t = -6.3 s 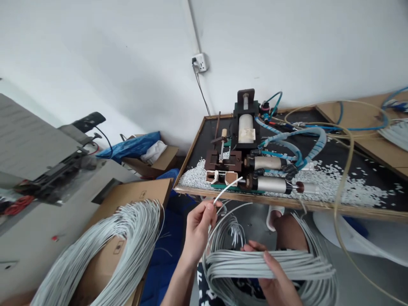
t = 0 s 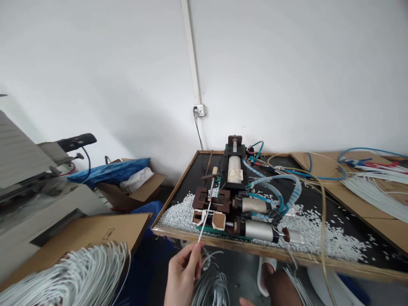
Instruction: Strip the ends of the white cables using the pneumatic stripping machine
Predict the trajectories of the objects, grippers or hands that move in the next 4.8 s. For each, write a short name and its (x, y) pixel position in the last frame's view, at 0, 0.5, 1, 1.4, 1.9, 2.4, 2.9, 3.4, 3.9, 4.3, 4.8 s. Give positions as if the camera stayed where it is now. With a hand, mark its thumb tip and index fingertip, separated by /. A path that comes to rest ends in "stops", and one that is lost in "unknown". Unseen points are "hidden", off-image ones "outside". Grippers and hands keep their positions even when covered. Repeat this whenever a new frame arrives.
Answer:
single white cable: (200, 239) (199, 239) (204, 238) (239, 279) hidden hidden hidden hidden hidden hidden hidden
single white cable: hidden hidden hidden hidden (239, 294) (204, 238) (204, 237) (205, 235) (203, 240) hidden hidden
left hand: (201, 245)/(204, 256) (203, 244)/(206, 250) (206, 243)/(210, 246) (232, 284)/(238, 271) (230, 290)/(231, 305) (205, 244)/(210, 250) (208, 238)/(212, 246) (208, 238)/(212, 246) (205, 247)/(210, 246) (241, 302)/(248, 292) outside

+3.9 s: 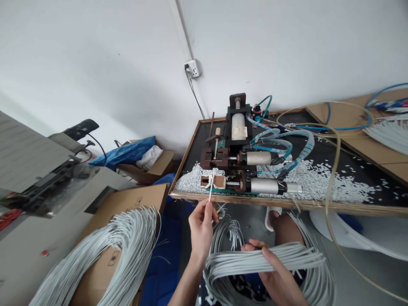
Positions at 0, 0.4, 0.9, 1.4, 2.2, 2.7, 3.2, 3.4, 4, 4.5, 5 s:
single white cable: hidden hidden hidden (211, 204) (213, 195) (212, 195) (212, 196) (228, 214) hidden hidden hidden
single white cable: hidden hidden hidden hidden hidden hidden hidden hidden hidden (204, 204) (214, 195)
left hand: (212, 204)/(216, 202) (245, 237)/(251, 231) (264, 256)/(263, 258) (210, 209)/(217, 212) (216, 197)/(220, 204) (216, 195)/(218, 201) (215, 200)/(219, 200) (225, 218)/(231, 214) (259, 247)/(265, 251) (204, 204)/(215, 206) (214, 198)/(218, 203)

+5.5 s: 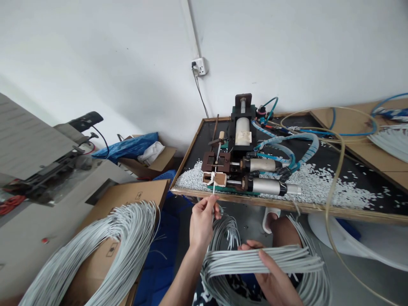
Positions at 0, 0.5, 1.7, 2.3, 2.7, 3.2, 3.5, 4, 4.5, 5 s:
coiled bundle of white cables: (259, 261) (258, 261) (258, 264) (261, 266) (263, 266) (262, 264) (261, 263) (264, 277) (265, 278) (279, 297)
single white cable: hidden hidden (218, 201) (212, 197) (213, 192) (214, 191) (214, 191) (232, 215) hidden hidden
left hand: (215, 195)/(219, 200) (212, 201)/(218, 204) (218, 202)/(220, 216) (213, 200)/(217, 205) (216, 194)/(220, 203) (217, 193)/(220, 200) (216, 192)/(220, 199) (228, 221)/(234, 215) (229, 227)/(226, 209) unknown
right hand: (261, 248)/(252, 243) (261, 248)/(249, 242) (261, 250)/(250, 244) (264, 254)/(250, 247) (265, 253)/(253, 246) (265, 250)/(253, 244) (265, 249)/(254, 243) (269, 267)/(257, 259) (266, 272)/(255, 262) (278, 304)/(261, 289)

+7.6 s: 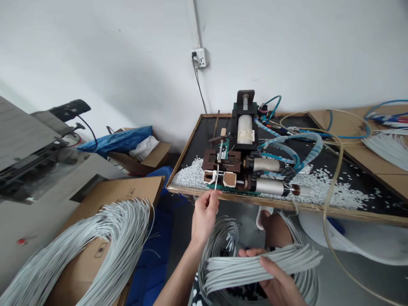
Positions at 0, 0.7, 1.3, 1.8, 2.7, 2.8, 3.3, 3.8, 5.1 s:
single white cable: (214, 191) (215, 187) (217, 219) hidden hidden hidden hidden hidden hidden
single white cable: hidden hidden hidden hidden hidden hidden hidden (243, 239) (214, 185)
right hand: (262, 255)/(251, 254) (269, 254)/(256, 252) (265, 257)/(254, 254) (263, 253)/(251, 231) (262, 254)/(247, 243) (262, 254)/(247, 239) (261, 254)/(248, 231) (262, 256)/(247, 237) (264, 257)/(246, 249)

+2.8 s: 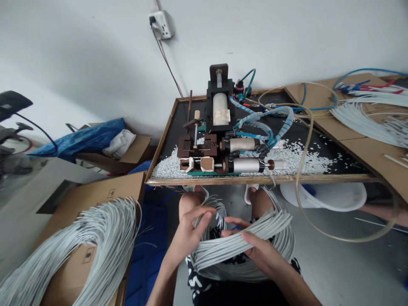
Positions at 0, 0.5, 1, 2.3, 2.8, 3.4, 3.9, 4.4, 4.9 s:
single white cable: hidden hidden (222, 222) (192, 174) (193, 175) (222, 210) hidden hidden hidden
single white cable: hidden hidden hidden hidden hidden hidden hidden (183, 194) (193, 182)
left hand: (213, 214)/(219, 212) (235, 234)/(244, 238) (214, 218)/(223, 229) (195, 174)/(201, 178) (196, 174)/(201, 176) (212, 215)/(217, 205) (236, 227)/(243, 230) (181, 198)/(192, 198) (196, 183)/(201, 185)
right hand: (241, 231)/(228, 220) (239, 231)/(228, 212) (241, 233)/(228, 218) (242, 234)/(227, 229) (242, 233)/(228, 229) (240, 231)/(226, 217) (242, 228)/(231, 212) (242, 225)/(229, 216) (245, 226)/(231, 219)

